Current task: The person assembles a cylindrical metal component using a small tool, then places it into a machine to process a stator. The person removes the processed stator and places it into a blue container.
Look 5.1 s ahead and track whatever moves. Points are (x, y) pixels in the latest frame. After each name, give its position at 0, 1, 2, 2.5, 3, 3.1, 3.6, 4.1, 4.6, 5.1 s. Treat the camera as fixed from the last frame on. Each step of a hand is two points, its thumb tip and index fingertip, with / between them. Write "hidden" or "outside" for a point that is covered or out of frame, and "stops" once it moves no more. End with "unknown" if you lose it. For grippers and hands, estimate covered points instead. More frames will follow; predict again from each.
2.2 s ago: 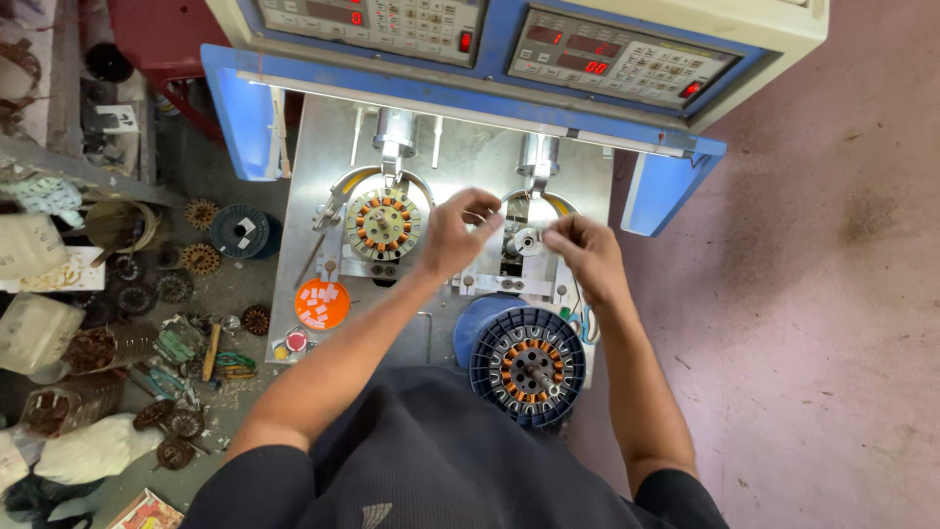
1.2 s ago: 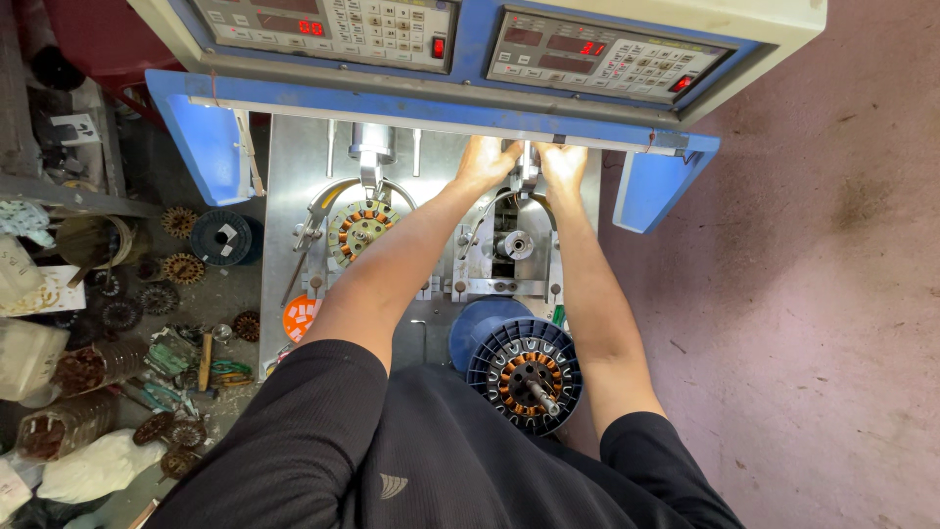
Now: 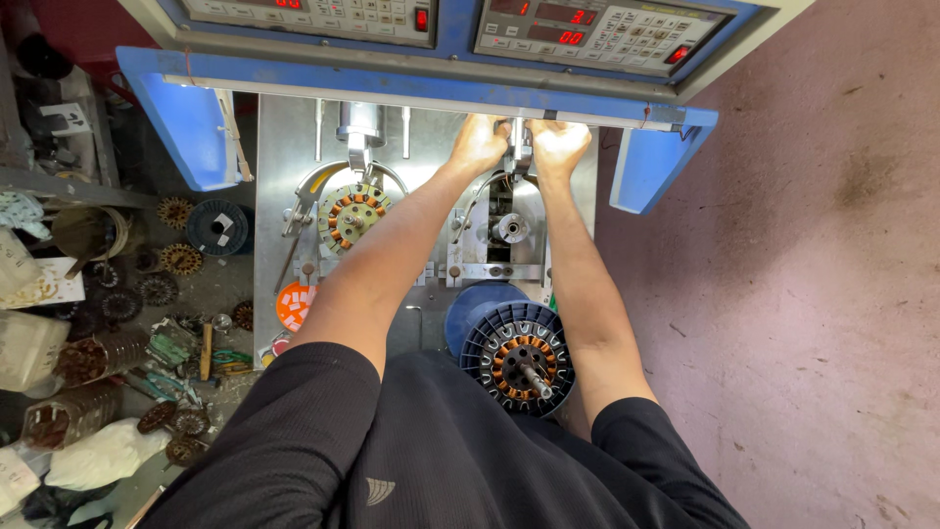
right hand: (529, 107)/(534, 107) (524, 107)/(535, 116) (524, 108)/(529, 128) (526, 108)/(533, 113) stops

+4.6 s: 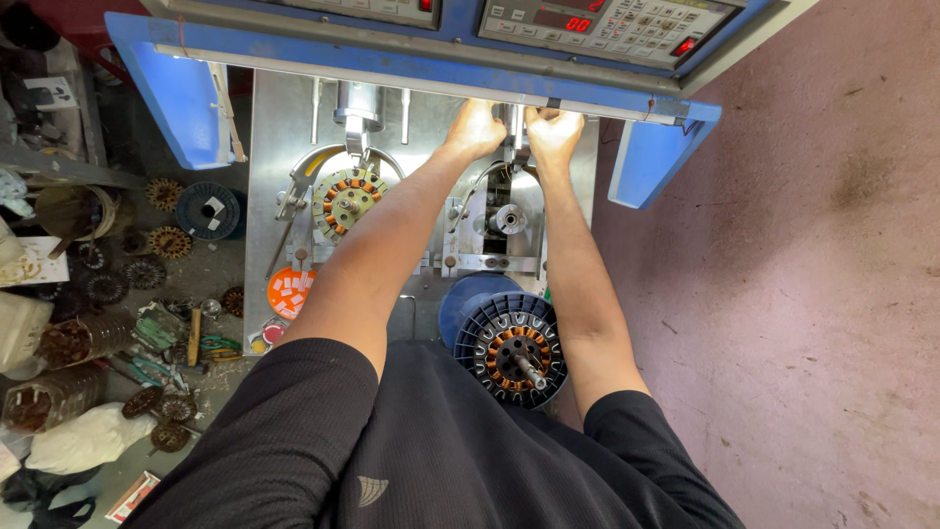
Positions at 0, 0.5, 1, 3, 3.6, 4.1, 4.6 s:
small metal hex key: (413, 316) (413, 316) (413, 316) (344, 371) (555, 126) hidden hidden
right hand: (527, 100)/(534, 104) (527, 97)/(534, 101) (529, 96)/(535, 102) (372, 378)/(357, 364) (565, 130)/(558, 122) (551, 93)/(551, 88) (550, 92)/(552, 86)

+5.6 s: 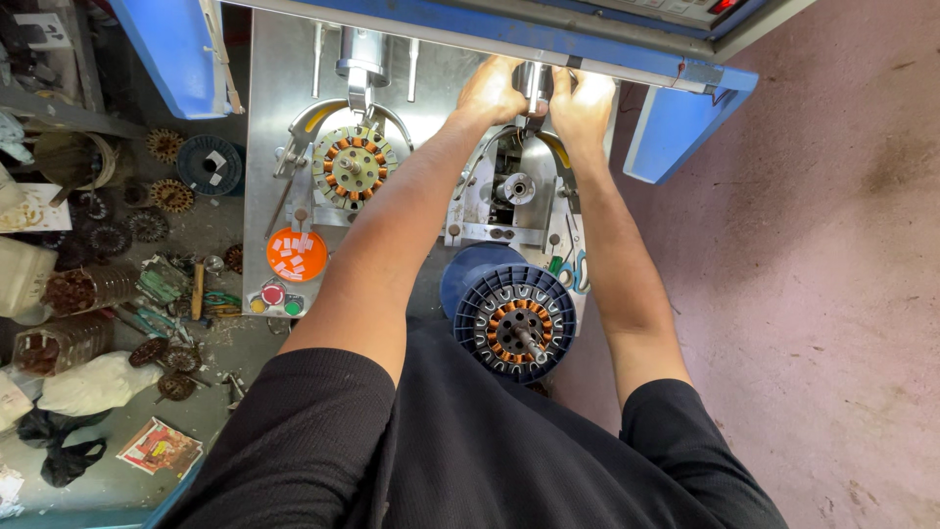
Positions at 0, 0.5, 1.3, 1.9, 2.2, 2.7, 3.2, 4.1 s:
blue plastic spool: (502, 310) (502, 310) (502, 310) (502, 310) (502, 310) (502, 310) (491, 306) (198, 434)
grey copper-wound stator with shaft: (519, 331) (519, 331) (519, 331) (519, 331) (519, 331) (519, 331) (510, 329) (534, 179)
small metal hex key: hidden hidden hidden (566, 290) (336, 322) (330, 296) stops
left hand: (543, 116)/(536, 62) (540, 116)/(531, 72) (537, 115)/(533, 60) (413, 257)/(413, 237) (224, 383)/(215, 409) (190, 448)/(170, 472) (433, 335)/(431, 302) (94, 516)/(99, 498)
right hand: (561, 67)/(562, 65) (558, 60)/(558, 53) (551, 72)/(551, 72) (533, 309)/(538, 298) (348, 333)/(350, 328) (313, 338)/(318, 311) (473, 364)/(488, 353) (521, 182)/(525, 185)

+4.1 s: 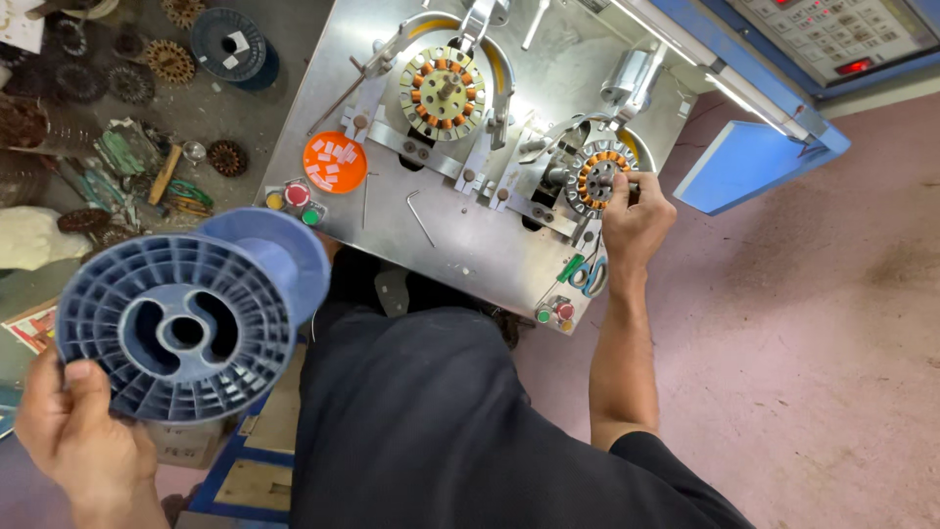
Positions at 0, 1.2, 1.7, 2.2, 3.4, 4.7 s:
blue plastic spool: (206, 309) (284, 252) (271, 254) stops
grey copper-wound stator with shaft: (602, 178) (718, 244) (648, 205) (662, 135) (622, 201) (623, 195)
left hand: (92, 356)/(96, 339) (292, 287)/(276, 278) (317, 324)/(314, 317) (466, 238)/(461, 223) (590, 241)/(625, 171) (582, 233)/(574, 179)
right hand: (620, 171)/(620, 176) (745, 222)/(727, 226) (667, 206)/(674, 205) (709, 140)/(706, 134) (629, 227)/(630, 224) (595, 225)/(645, 210)

